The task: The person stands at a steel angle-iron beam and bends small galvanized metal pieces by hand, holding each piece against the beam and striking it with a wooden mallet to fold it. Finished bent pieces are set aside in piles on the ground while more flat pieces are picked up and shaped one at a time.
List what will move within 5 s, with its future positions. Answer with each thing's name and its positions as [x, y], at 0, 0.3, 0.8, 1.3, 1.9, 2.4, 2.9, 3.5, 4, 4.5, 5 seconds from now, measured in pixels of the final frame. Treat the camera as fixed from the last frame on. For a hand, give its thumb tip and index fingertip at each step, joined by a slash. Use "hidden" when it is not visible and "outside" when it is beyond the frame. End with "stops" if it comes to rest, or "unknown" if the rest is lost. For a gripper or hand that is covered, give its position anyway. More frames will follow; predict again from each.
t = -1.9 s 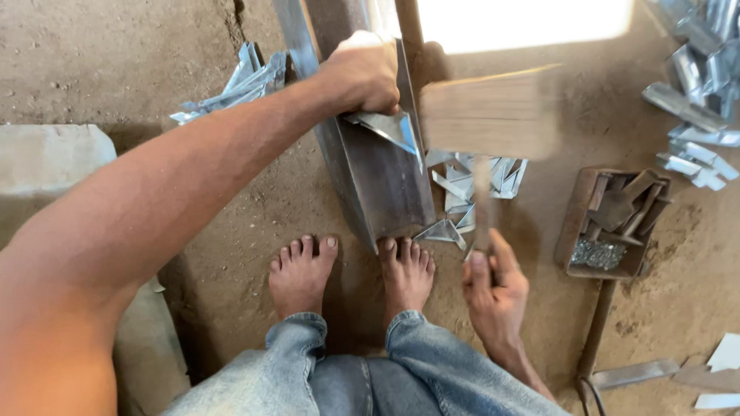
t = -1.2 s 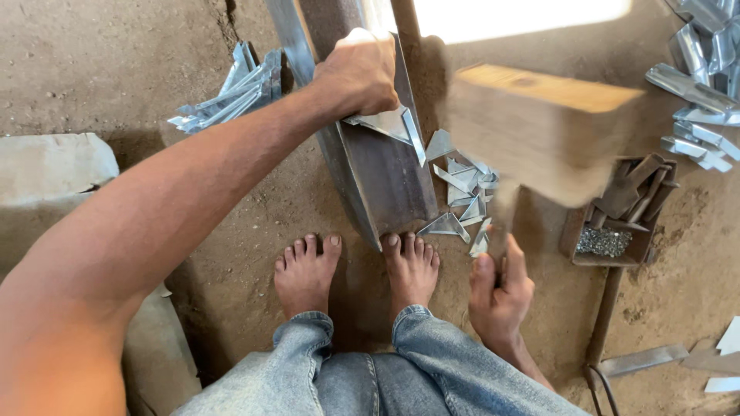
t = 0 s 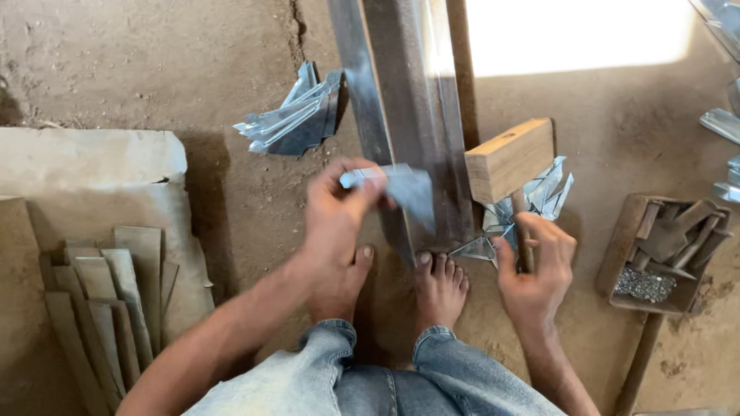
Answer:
wooden mallet: [511, 162] [516, 161] [510, 162] [519, 158] [584, 212] [504, 141] [466, 139] [713, 241] [699, 145] [682, 176] [546, 114]
triangular galvanized metal piece: [407, 190] [385, 150] [409, 201] [386, 145] [385, 145] [386, 144] [381, 143] [387, 146] [391, 147] [389, 152] [384, 147]
left hand: [383, 181]/[380, 178] [357, 144]/[351, 138] [394, 201]/[396, 188] [366, 145]/[365, 142] [368, 141]/[366, 139] [371, 139]/[369, 141] [370, 139]/[368, 140] [372, 139]/[369, 139] [382, 138]/[366, 113] [389, 147]/[362, 130] [391, 151]/[369, 125]
right hand: [491, 242]/[516, 224] [514, 252]/[535, 235] [424, 225]/[419, 212] [533, 256]/[549, 252] [521, 288]/[517, 287] [502, 259]/[497, 266] [502, 258]/[499, 265] [542, 272]/[522, 268] [606, 309]/[570, 290] [536, 277]/[502, 271] [503, 249]/[486, 264]

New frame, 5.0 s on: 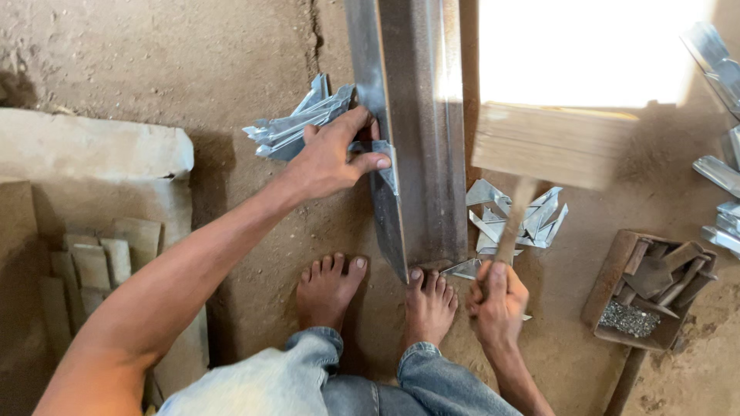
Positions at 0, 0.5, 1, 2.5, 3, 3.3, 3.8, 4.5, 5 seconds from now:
wooden mallet: [546, 146] [611, 177] [579, 199] [427, 164] [500, 184] [514, 177] [592, 183] [495, 167] [734, 300]
triangular galvanized metal piece: [386, 163] [447, 169] [445, 172] hidden hidden hidden hidden hidden hidden
triangular galvanized metal piece: hidden hidden hidden [329, 153] [387, 191] [387, 192] [386, 190] [398, 183] [399, 179]
left hand: [393, 168]/[374, 140] [413, 204]/[426, 188] [412, 208]/[424, 184] [354, 180]/[351, 144] [378, 197]/[382, 184] [380, 197]/[386, 183] [380, 194]/[385, 180] [389, 188]/[388, 173] [399, 191]/[382, 169]
right hand: [494, 271]/[477, 285] [513, 291]/[516, 268] [499, 295]/[514, 275] [442, 287]/[448, 268] [477, 298]/[471, 292] [490, 304]/[482, 294] [517, 302]/[504, 302] [489, 281]/[485, 285] [570, 320]/[527, 305]

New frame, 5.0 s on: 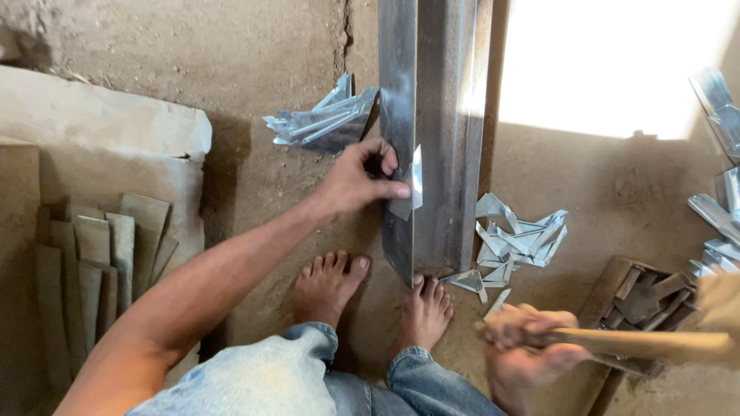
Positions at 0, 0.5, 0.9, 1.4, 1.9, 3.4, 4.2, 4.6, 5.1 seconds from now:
wooden mallet: [719, 329] [563, 204] [602, 190] [547, 184] [522, 197] [511, 212] [660, 345] [659, 314] [493, 180]
triangular galvanized metal piece: [409, 185] [408, 197] [452, 168] [449, 167] [450, 167] [398, 174] stops
left hand: [409, 196]/[394, 172] [414, 221]/[396, 203] [452, 145]/[444, 145] [438, 145]/[428, 135] [445, 143]/[443, 138] [384, 168]/[381, 169] [387, 167]/[385, 167] stops
right hand: [563, 337]/[522, 319] [497, 301]/[480, 310] [526, 303]/[535, 280] [495, 306]/[503, 282] [489, 303]/[502, 283] [485, 314]/[485, 310] [550, 363]/[538, 335] [535, 348]/[521, 321] [474, 284]/[468, 296]

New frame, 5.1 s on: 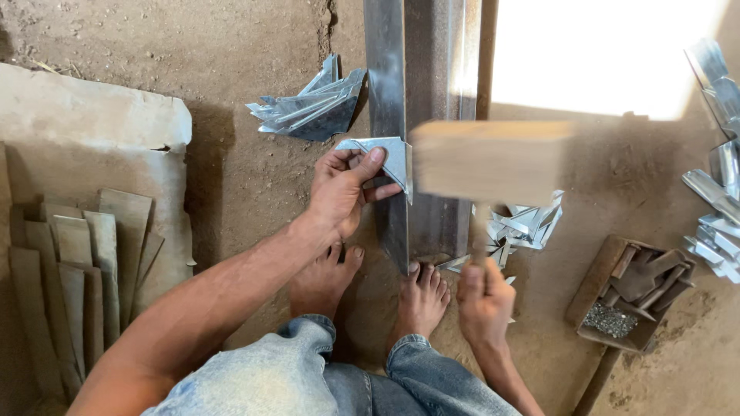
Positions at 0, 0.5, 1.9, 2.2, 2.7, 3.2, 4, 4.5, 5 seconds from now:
wooden mallet: [488, 163] [657, 188] [569, 160] [525, 165] [506, 172] [611, 211] [519, 186] [554, 191] [620, 220]
triangular galvanized metal piece: [392, 158] [396, 157] [468, 145] [454, 159] [448, 164] [467, 166] hidden hidden hidden
left hand: [379, 154]/[382, 155] [377, 147]/[369, 127] [440, 191]/[457, 165] [419, 201]/[431, 177] [427, 195]/[438, 172] [438, 217]/[450, 195] [319, 132]/[319, 108] [398, 181]/[400, 157] [391, 183]/[396, 170]
right hand: [471, 270]/[465, 282] [545, 290]/[518, 289] [510, 265]/[519, 244] [485, 273]/[500, 249] [483, 273]/[502, 254] [524, 297]/[538, 277] [483, 287]/[499, 263] [491, 291]/[485, 282] [532, 309]/[512, 297]

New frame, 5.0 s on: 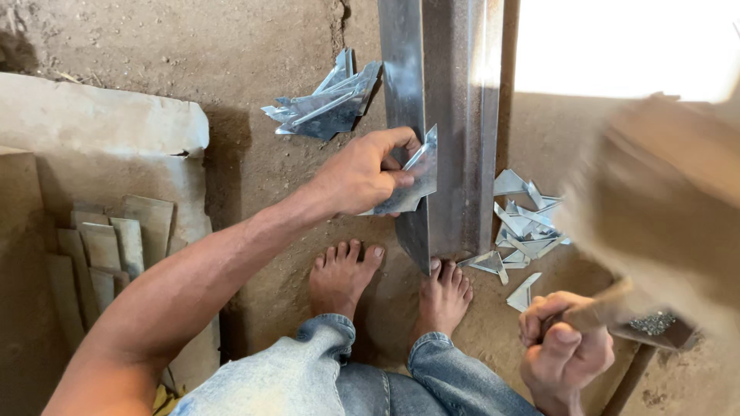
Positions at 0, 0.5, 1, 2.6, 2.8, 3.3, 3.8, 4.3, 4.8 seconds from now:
wooden mallet: [659, 214] [673, 221] [671, 307] [602, 158] [644, 170] [557, 163] [527, 178] [532, 191] [525, 182]
triangular galvanized metal piece: [416, 176] [416, 174] [413, 173] [480, 154] [459, 149] [456, 150] [454, 149] [460, 285] [407, 154]
left hand: [410, 180]/[415, 166] [408, 178]/[414, 163] [407, 177]/[405, 162] [462, 143]/[475, 127] [456, 123]/[446, 112] [447, 133]/[445, 122] [448, 130]/[452, 120] [430, 307]/[430, 280] [388, 147]/[393, 147]
right hand: [561, 308]/[540, 295] [563, 318]/[545, 305] [529, 309]/[521, 295] [554, 231]/[566, 210] [546, 284]/[563, 256] [505, 291]/[513, 265] [496, 285]/[511, 264] [457, 300]/[456, 297] [522, 270]/[544, 264]

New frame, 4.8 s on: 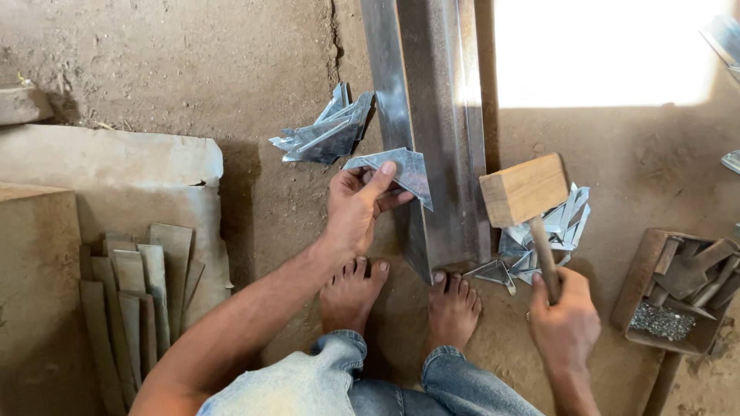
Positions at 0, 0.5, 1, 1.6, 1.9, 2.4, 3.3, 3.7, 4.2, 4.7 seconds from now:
wooden mallet: [525, 191] [547, 241] [613, 197] [704, 327] [663, 199] outside [551, 161] [713, 160] [575, 171] [573, 174]
triangular galvanized metal piece: [405, 171] [403, 169] [407, 171] [408, 172] [409, 171] [410, 170] [414, 168] [414, 169] [496, 152] [469, 170]
left hand: [387, 166]/[391, 165] [389, 164]/[393, 168] [389, 166]/[389, 167] [391, 166]/[392, 170] [394, 166]/[395, 169] [396, 163]/[397, 168] [415, 176]/[387, 150] [418, 175]/[392, 149] [456, 169]/[482, 145] [441, 205]/[448, 186]
right hand: [532, 279]/[555, 271] [511, 303]/[513, 298] [541, 292]/[527, 292] [577, 355]/[546, 324] [548, 291]/[530, 289] [580, 325]/[549, 309] [526, 278]/[491, 281] [545, 260]/[516, 274] [526, 270]/[514, 262] [526, 282]/[532, 257]

